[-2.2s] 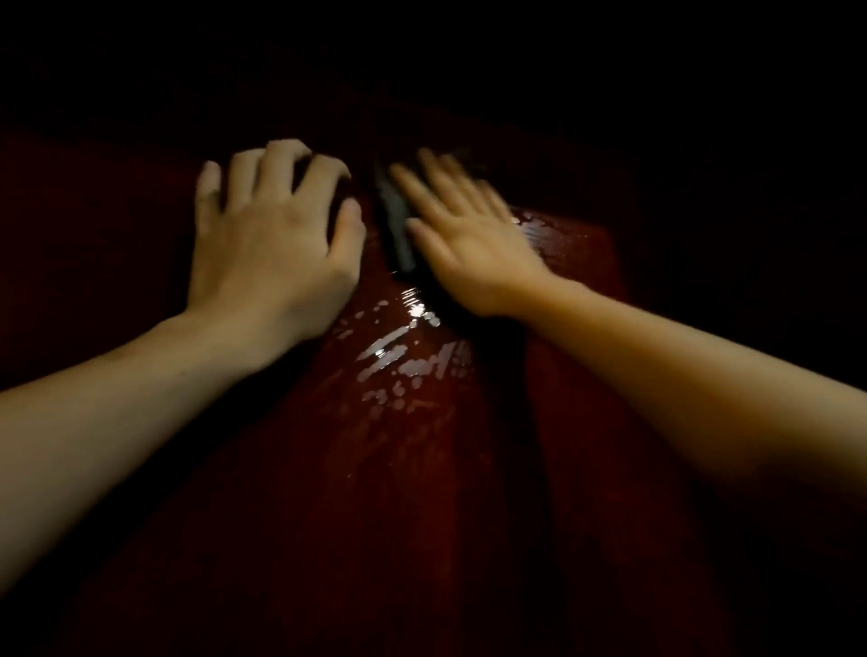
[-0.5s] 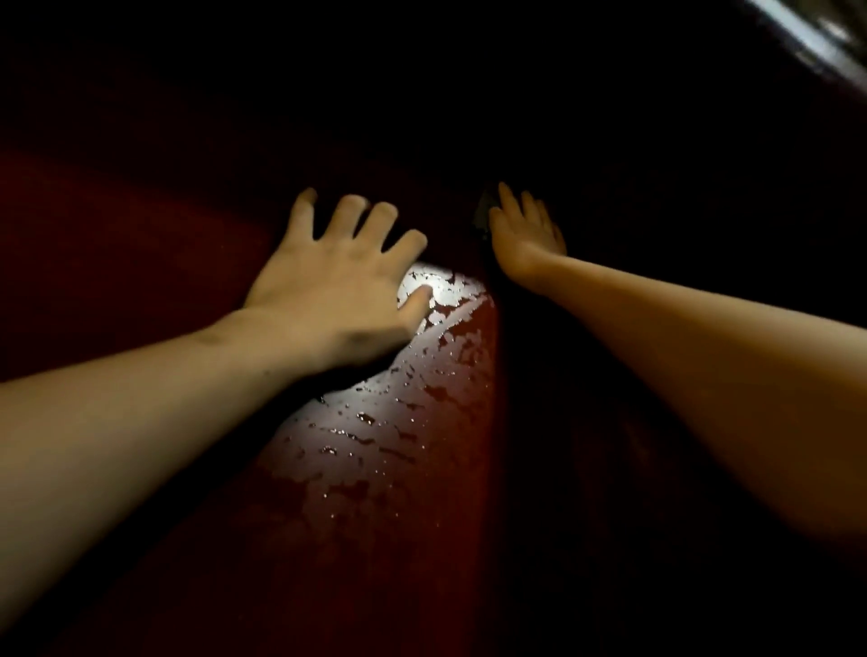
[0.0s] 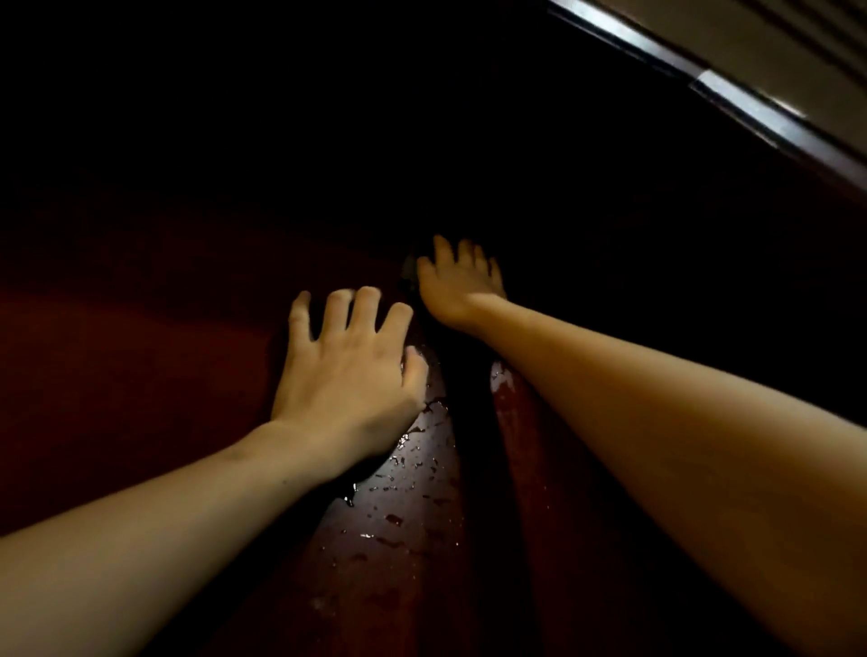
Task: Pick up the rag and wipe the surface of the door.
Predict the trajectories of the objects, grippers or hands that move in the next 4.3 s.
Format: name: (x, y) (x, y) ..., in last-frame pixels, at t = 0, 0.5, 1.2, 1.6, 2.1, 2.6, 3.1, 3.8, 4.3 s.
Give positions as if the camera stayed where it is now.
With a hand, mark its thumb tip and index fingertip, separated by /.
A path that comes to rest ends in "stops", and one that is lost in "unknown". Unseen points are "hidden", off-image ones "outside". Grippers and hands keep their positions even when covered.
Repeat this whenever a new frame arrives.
dark grey-green rag: (428, 271) (433, 271) (97, 193) outside outside outside outside hidden hidden
left hand: (416, 347)/(404, 315) (294, 304)/(301, 270) outside outside outside unknown
right hand: (428, 259)/(445, 231) (431, 257)/(451, 235) (77, 172)/(113, 138) outside outside outside unknown

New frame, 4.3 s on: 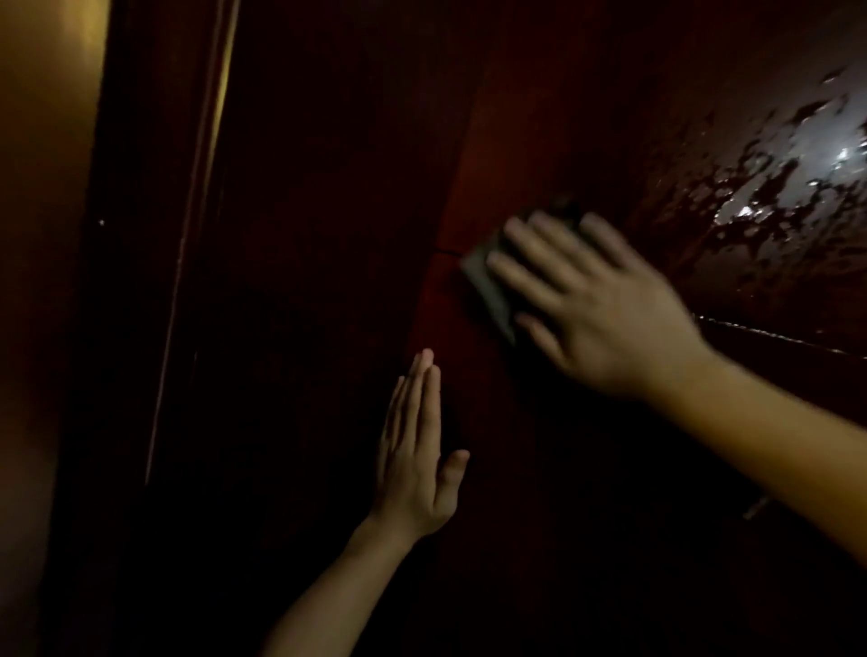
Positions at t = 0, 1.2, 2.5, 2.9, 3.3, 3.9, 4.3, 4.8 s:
dark grey-green rag: (526, 265) (509, 371) (797, 599) outside outside outside outside outside
left hand: (459, 431)/(429, 361) (449, 539)/(409, 468) (605, 466)/(588, 398) (599, 462)/(583, 393) (830, 538)/outside outside outside outside
right hand: (522, 318)/(500, 253) (520, 426)/(488, 361) (725, 616)/(762, 539) outside outside outside outside outside

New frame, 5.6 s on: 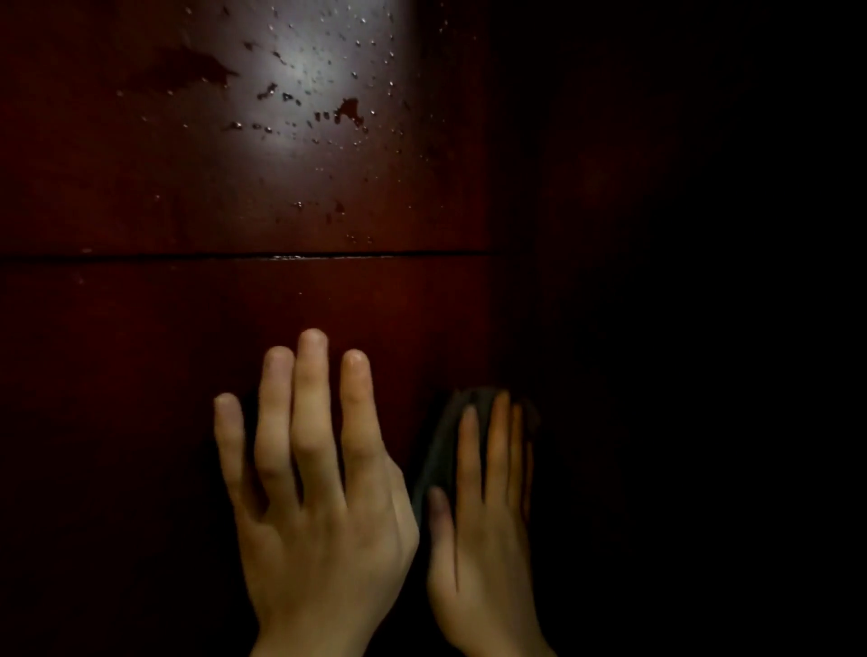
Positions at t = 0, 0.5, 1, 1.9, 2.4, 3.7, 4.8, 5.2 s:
dark grey-green rag: (471, 444) (454, 316) (452, 454) (442, 583) outside outside outside hidden
left hand: (354, 430)/(323, 345) (309, 431)/(275, 345) (307, 428)/(283, 346) outside outside outside outside unknown
right hand: (436, 478)/(470, 398) (437, 348)/(479, 275) (431, 473)/(474, 399) (414, 618)/(460, 545) outside outside outside unknown

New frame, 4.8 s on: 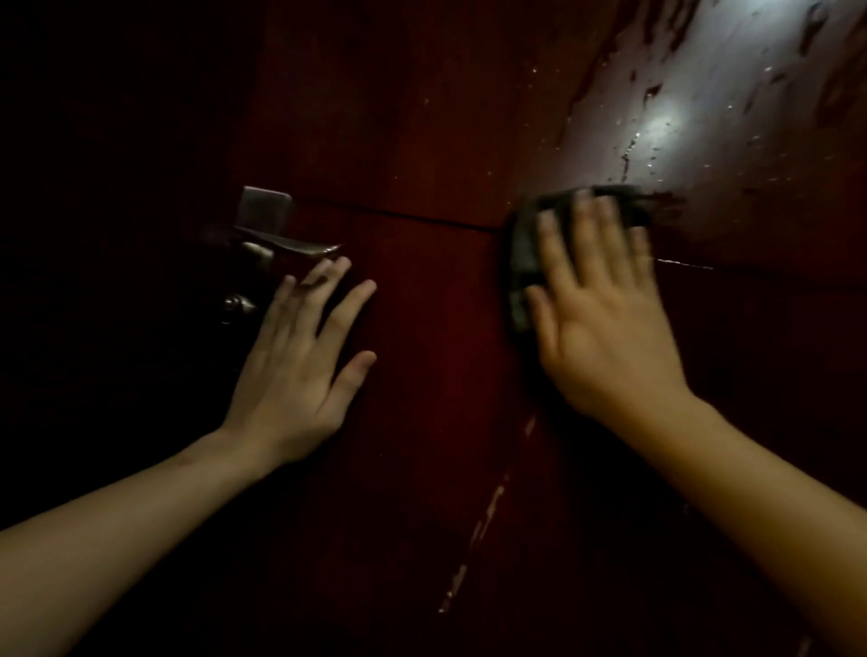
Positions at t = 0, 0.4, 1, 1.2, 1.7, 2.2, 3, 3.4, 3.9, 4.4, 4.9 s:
dark grey-green rag: (572, 257) (335, 133) (281, 186) (240, 193) (188, 251) (222, 237) (249, 307) (316, 295) (257, 166) (339, 218) (464, 224)
left hand: (371, 347)/(367, 279) (280, 354)/(256, 277) (277, 350)/(226, 272) (275, 350)/(219, 274) (274, 351)/(232, 306) (263, 360)/(205, 287) (245, 386)/(193, 309) (244, 367)/(214, 300) (269, 360)/(224, 291) (263, 359)/(226, 291) (331, 397)/(327, 317)
right hand: (533, 287)/(551, 216) (342, 171)/(333, 120) (328, 209)/(263, 197) (280, 218)/(234, 186) (211, 248)/(170, 210) (254, 259)/(254, 205) (256, 357)/(215, 308) (320, 331)/(307, 273) (278, 218)/(237, 175) (334, 270)/(317, 218) (461, 275)/(436, 214)

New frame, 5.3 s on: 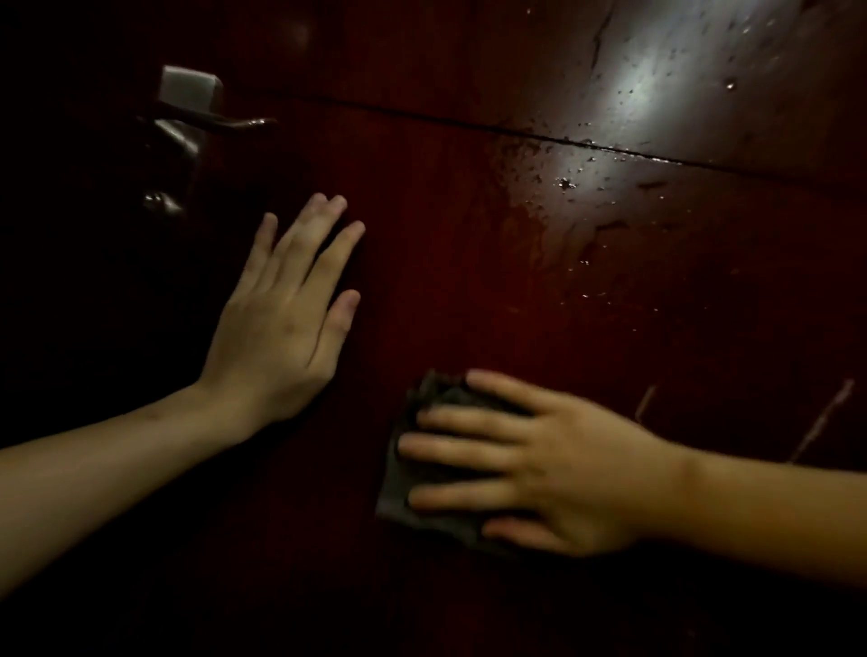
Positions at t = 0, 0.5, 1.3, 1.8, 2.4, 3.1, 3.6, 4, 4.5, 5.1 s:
dark grey-green rag: (447, 461) (488, 517) (678, 460) (808, 541) outside outside outside outside outside outside
left hand: (349, 286)/(349, 219) (419, 276)/(418, 217) (604, 321)/(604, 261) (686, 366)/(708, 297) outside outside outside outside (736, 574)/(730, 487) (532, 418)/(532, 337)
right hand: (488, 513)/(420, 477) (526, 570)/(456, 522) (712, 514)/(644, 459) (793, 603)/(744, 516) outside outside outside outside outside outside

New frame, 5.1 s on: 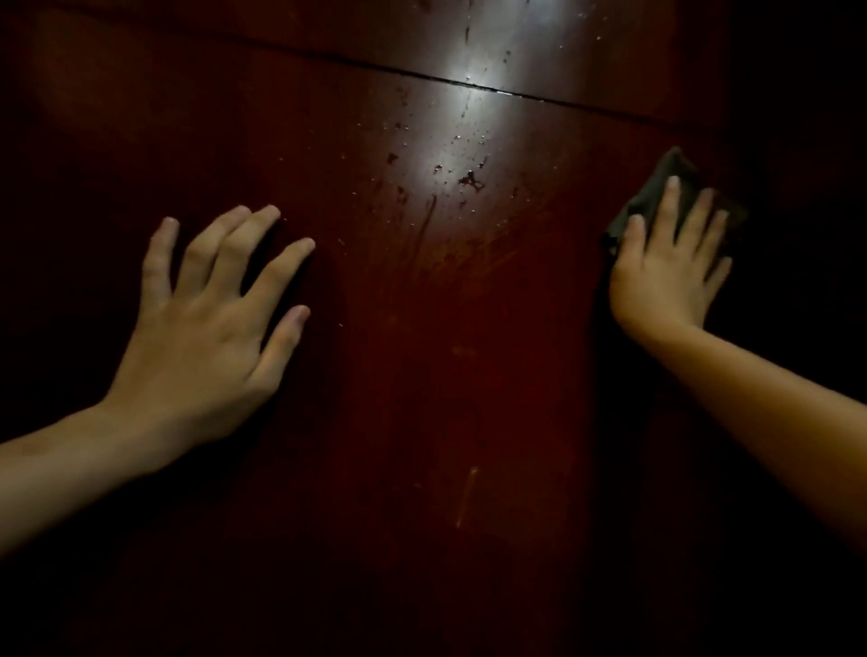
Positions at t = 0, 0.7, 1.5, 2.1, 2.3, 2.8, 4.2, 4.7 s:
dark grey-green rag: (675, 214) (593, 124) (181, 109) outside outside outside (551, 475) (685, 585)
left hand: (298, 309)/(294, 239) outside outside outside outside outside (345, 569)/(336, 480) (449, 620)/(428, 525)
right hand: (644, 220)/(685, 186) (552, 139)/(590, 96) (139, 162)/(135, 70) outside outside outside (508, 515)/(540, 442) (657, 604)/(694, 549)

